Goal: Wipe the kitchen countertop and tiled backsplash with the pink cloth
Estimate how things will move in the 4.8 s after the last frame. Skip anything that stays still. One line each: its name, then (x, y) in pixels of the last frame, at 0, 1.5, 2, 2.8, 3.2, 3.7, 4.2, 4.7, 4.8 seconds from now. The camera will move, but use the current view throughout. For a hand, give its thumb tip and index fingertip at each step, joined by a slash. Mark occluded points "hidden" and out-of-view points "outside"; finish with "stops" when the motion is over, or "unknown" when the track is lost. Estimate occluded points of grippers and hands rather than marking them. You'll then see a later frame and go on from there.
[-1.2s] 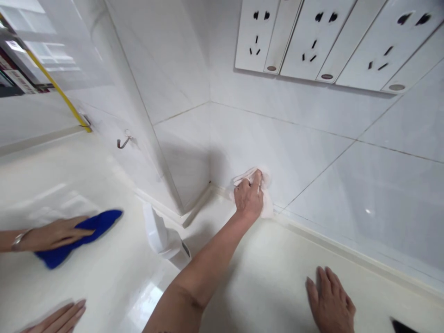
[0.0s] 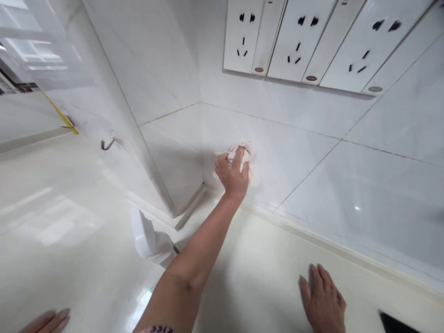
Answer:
pink cloth: (234, 163) (277, 218) (266, 208) (258, 205) (265, 214) (260, 240) (246, 234) (220, 202) (230, 208)
left hand: (242, 167)/(239, 155) (292, 229)/(296, 224) (262, 201)/(261, 194) (254, 194)/(253, 191) (271, 214)/(269, 211) (232, 275)/(235, 257) (195, 317)/(206, 294) stops
right hand: (304, 281)/(311, 268) (304, 281)/(312, 268) (304, 279)/(311, 267) (304, 279)/(311, 267) (305, 279)/(312, 267) (306, 281)/(312, 268) (240, 238)/(246, 224) (210, 204)/(207, 195) (223, 212)/(221, 199)

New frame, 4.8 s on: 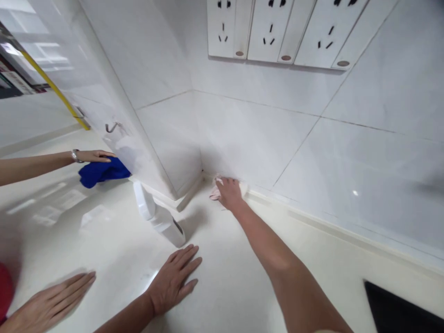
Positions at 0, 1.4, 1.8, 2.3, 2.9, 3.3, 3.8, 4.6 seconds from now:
pink cloth: (226, 191) (259, 231) (247, 203) (249, 201) (250, 212) (260, 206) (269, 224) (258, 121)
right hand: (221, 195)/(218, 183) (268, 206)/(270, 205) (261, 177)/(262, 180) (262, 179)/(263, 185) (264, 189)/(266, 194) (284, 190)/(277, 192) (286, 215)/(278, 208) (236, 115)/(241, 113)

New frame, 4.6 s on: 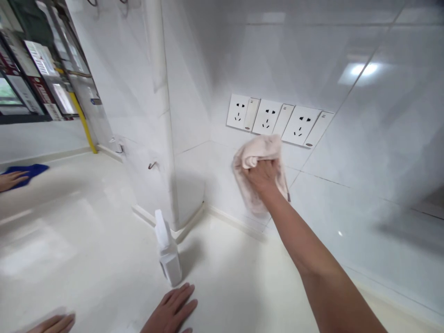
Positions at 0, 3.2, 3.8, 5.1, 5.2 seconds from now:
pink cloth: (259, 168) hidden (255, 235) hidden hidden
left hand: (187, 324)/(198, 302) (191, 322)/(202, 297) (190, 323)/(201, 300) (193, 330)/(199, 304) (193, 330)/(199, 304)

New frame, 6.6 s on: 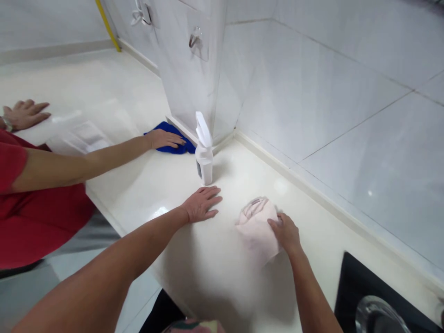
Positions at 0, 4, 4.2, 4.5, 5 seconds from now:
pink cloth: (258, 229) hidden (282, 267) (271, 245) (240, 226)

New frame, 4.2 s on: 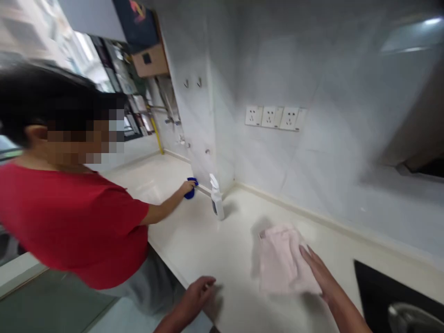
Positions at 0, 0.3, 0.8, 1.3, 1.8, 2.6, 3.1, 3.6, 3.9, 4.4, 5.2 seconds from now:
pink cloth: (284, 262) (280, 256) (255, 248) (238, 198) (296, 222) (266, 255) (331, 253) outside (292, 261) (241, 201) (236, 269)
left hand: (211, 291)/(216, 284) (210, 264)/(214, 258) (212, 235)/(211, 226) (208, 236)/(210, 225) unknown
right hand: (301, 250)/(296, 246) (304, 253)/(306, 249) (247, 252)/(249, 241) (229, 198)/(233, 193) (293, 221)/(296, 219) (263, 258)/(267, 250) (324, 253)/(334, 251) outside (284, 256)/(295, 249) (234, 200)/(239, 195) (235, 284)/(232, 266)

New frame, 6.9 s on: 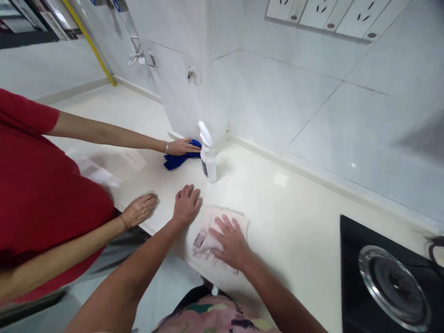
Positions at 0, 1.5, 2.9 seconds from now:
pink cloth: (221, 240) hidden (320, 240)
white spray bottle: (207, 155) (243, 214) (253, 230)
left hand: (200, 199)/(199, 192) (243, 232)/(238, 205) (256, 250)/(245, 220)

